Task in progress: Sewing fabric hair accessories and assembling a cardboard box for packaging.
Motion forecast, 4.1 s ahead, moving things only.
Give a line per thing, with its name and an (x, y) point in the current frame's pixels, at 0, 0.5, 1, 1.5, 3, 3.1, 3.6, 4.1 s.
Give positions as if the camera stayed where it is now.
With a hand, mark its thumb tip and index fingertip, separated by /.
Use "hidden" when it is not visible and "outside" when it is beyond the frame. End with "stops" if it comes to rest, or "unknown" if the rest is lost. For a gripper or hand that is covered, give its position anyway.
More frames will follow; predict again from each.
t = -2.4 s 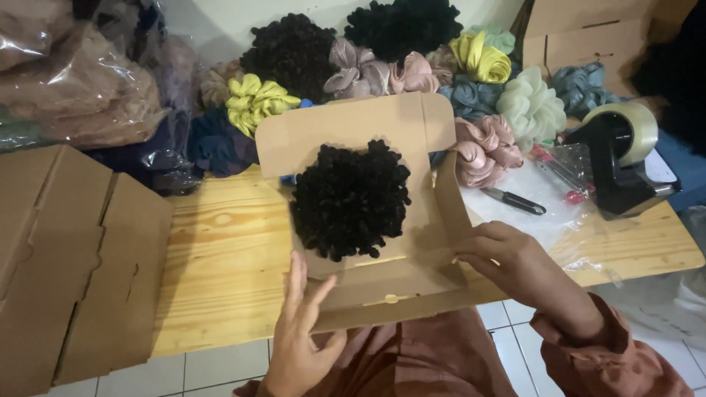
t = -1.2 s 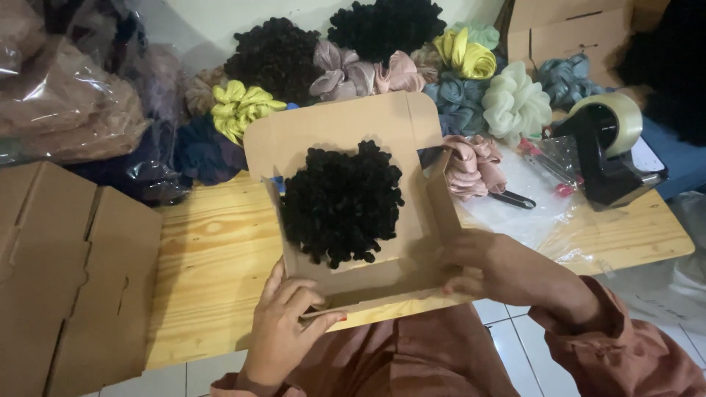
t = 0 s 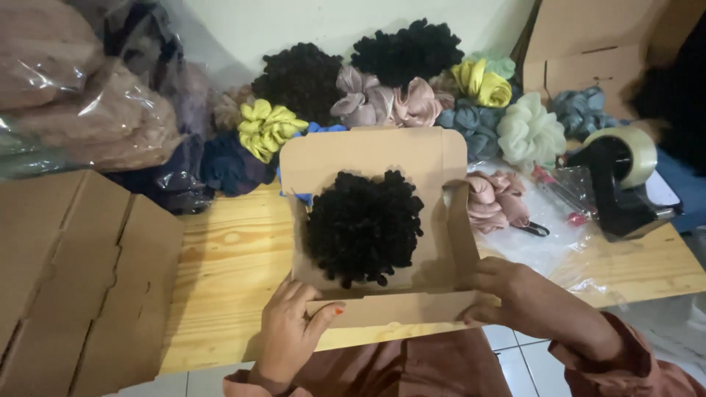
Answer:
brown cardboard mailer box: (382, 234) (378, 235) (375, 232) (377, 236) (385, 234) (384, 235) (380, 223) (370, 211)
left hand: (342, 307)/(315, 312) (354, 349)/(325, 308) (339, 320)/(315, 307) (351, 338)/(322, 311) (352, 333)/(339, 326) (358, 335)/(334, 325) (349, 315)/(316, 309) (341, 277)/(346, 270)
right hand: (463, 319)/(455, 292) (428, 303)/(453, 295) (488, 313)/(454, 279) (491, 293)/(462, 286) (456, 283)/(446, 283) (457, 283)/(446, 285) (483, 293)/(450, 273) (460, 290)/(459, 240)

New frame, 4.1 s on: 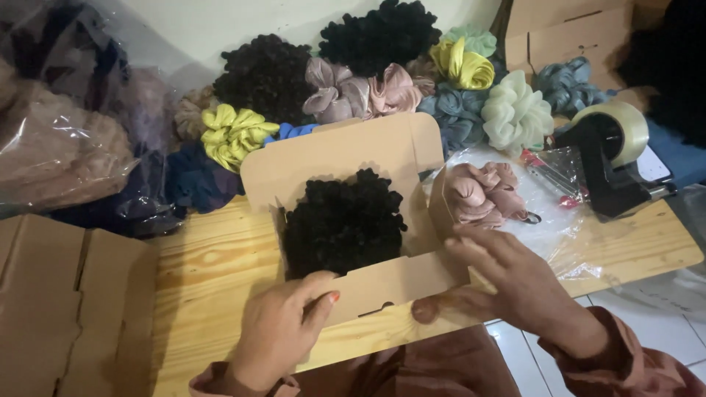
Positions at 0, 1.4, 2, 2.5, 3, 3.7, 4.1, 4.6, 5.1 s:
brown cardboard mailer box: (355, 221) (356, 224) (348, 222) (352, 219) (358, 227) (359, 230) (361, 234) stops
fluffy black scrunchie: (344, 226) (344, 226) (338, 250) (358, 250) (372, 258) (371, 262) (370, 266) (371, 265) (376, 270)
left hand: (330, 295)/(335, 286) (356, 319)/(324, 301) (356, 312)/(314, 300) (380, 304)/(358, 239) (371, 298)/(351, 264) (368, 289)/(370, 260) (365, 285)/(392, 246) (364, 282)/(386, 247) (375, 289)/(387, 248)
right hand: (457, 293)/(452, 245) (424, 288)/(437, 289) (365, 286)/(363, 261) (367, 300)/(354, 263) (469, 212)/(466, 214) (451, 217)/(442, 209) (455, 221)/(444, 205) (454, 205)/(468, 216) (393, 265)/(384, 230)

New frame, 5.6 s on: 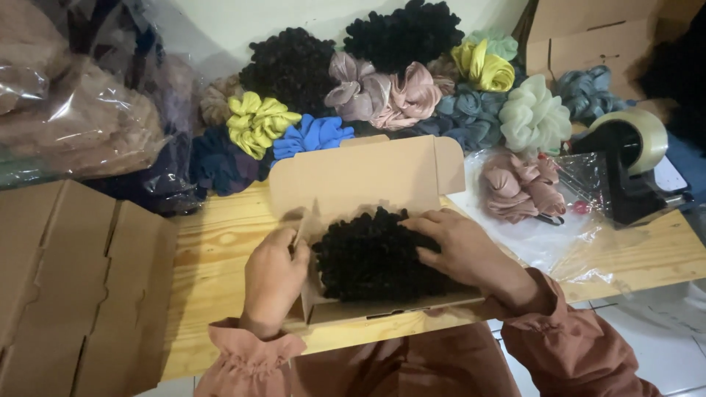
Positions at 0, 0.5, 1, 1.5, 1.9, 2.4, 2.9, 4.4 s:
brown cardboard mailer box: (381, 234) (376, 237) (375, 240) (373, 239) (373, 236) (370, 236) (372, 237) (396, 267)
fluffy black scrunchie: (381, 257) (384, 263) (391, 273) (393, 275) (390, 274) (390, 271) (401, 271) (404, 277)
left hand: (305, 243)/(299, 245) (365, 279)/(340, 215) (363, 277)/(378, 222) (370, 273)/(397, 247) (370, 274)/(396, 246) (371, 274)/(393, 236) (385, 246)/(422, 227) (383, 275)/(405, 246)
right hand: (417, 252)/(404, 227) (417, 253)/(402, 234) (419, 255)/(406, 237) (425, 227)/(414, 204) (449, 176)/(457, 151) (443, 200)/(451, 174) (439, 199)/(448, 179) (467, 236)/(468, 193)

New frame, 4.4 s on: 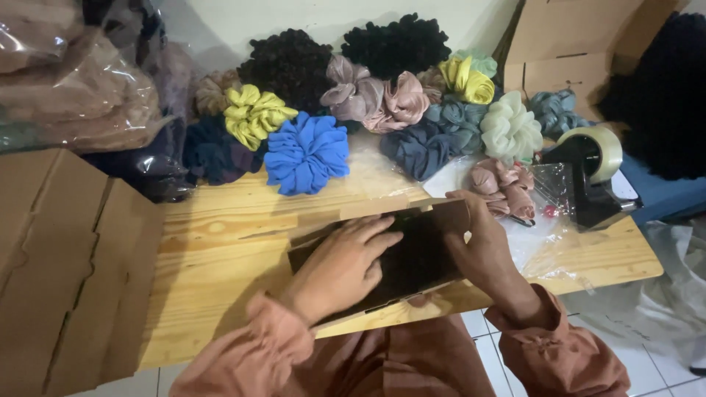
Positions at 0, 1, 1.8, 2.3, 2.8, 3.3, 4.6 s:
brown cardboard mailer box: (386, 259) (368, 265) (385, 259) (385, 255) (388, 253) (390, 260) (380, 246)
fluffy black scrunchie: (399, 260) (361, 279) (361, 279) (361, 279) hidden hidden hidden
left hand: (375, 264)/(396, 238) (306, 297)/(287, 269) (305, 278)/(302, 260) (297, 279)/(296, 264) (290, 269)/(297, 253) (306, 273)/(297, 236) (317, 269)/(311, 226)
right hand: (452, 233)/(454, 193) (438, 264)/(430, 226) (320, 227)/(309, 232) (331, 220)/(302, 229) (320, 303)/(288, 278) (478, 234)/(462, 196) (426, 251)/(414, 228)

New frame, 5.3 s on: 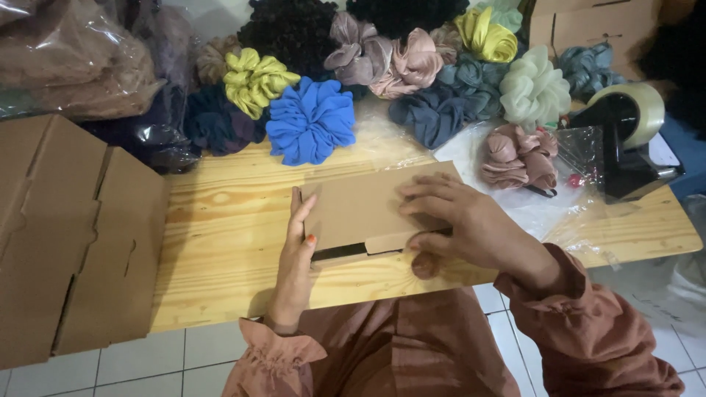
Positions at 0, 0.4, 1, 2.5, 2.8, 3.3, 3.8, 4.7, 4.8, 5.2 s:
brown cardboard mailer box: (381, 212) (380, 213) (381, 208) (380, 199) stops
left hand: (314, 234)/(313, 195) (320, 239)/(319, 196) (353, 257)/(350, 254) (369, 234)/(340, 240) (367, 239)/(340, 240) (365, 238)/(340, 237) (368, 238)/(341, 234) (369, 237)/(342, 226) (360, 233)/(343, 221) (353, 230)/(342, 227)
right hand: (409, 247)/(403, 210) (410, 249)/(403, 213) (408, 242)/(404, 210) (400, 229)/(395, 205) (402, 229)/(395, 206) (398, 235)/(393, 212) (388, 231)/(387, 218) (384, 226)/(378, 214) (383, 224)/(380, 213) (378, 227)/(374, 217)

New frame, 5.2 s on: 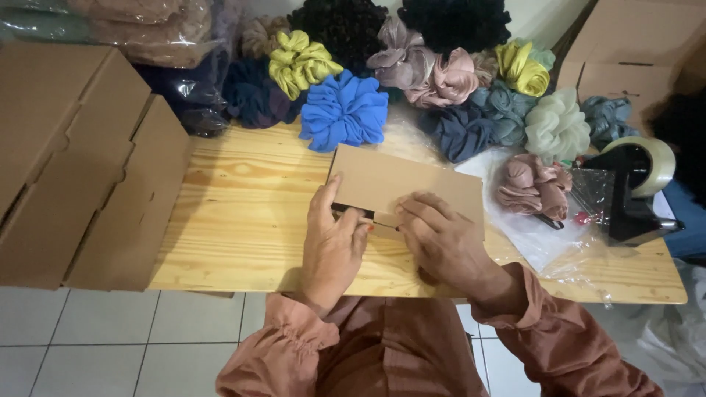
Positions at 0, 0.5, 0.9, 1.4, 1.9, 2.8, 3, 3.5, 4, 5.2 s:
brown cardboard mailer box: (406, 196) (406, 194) (407, 193) (408, 193) (407, 192) (409, 192) (407, 190) (408, 174) stops
left hand: (370, 224)/(359, 219) (369, 225)/(360, 215) (368, 222)/(359, 214) (366, 216)/(355, 211) (366, 216)/(356, 213) (370, 224)/(354, 212) (371, 218)/(355, 208) (371, 201)/(354, 192) (373, 202)/(354, 192) (397, 229)/(410, 213)
right hand: (395, 225)/(394, 215) (396, 232)/(396, 215) (399, 227)/(399, 213) (402, 227)/(399, 218) (398, 224)/(396, 209) (398, 229)/(394, 210) (403, 220)/(400, 212) (401, 204)/(398, 195) (396, 205)/(401, 189) (432, 203)/(419, 183)

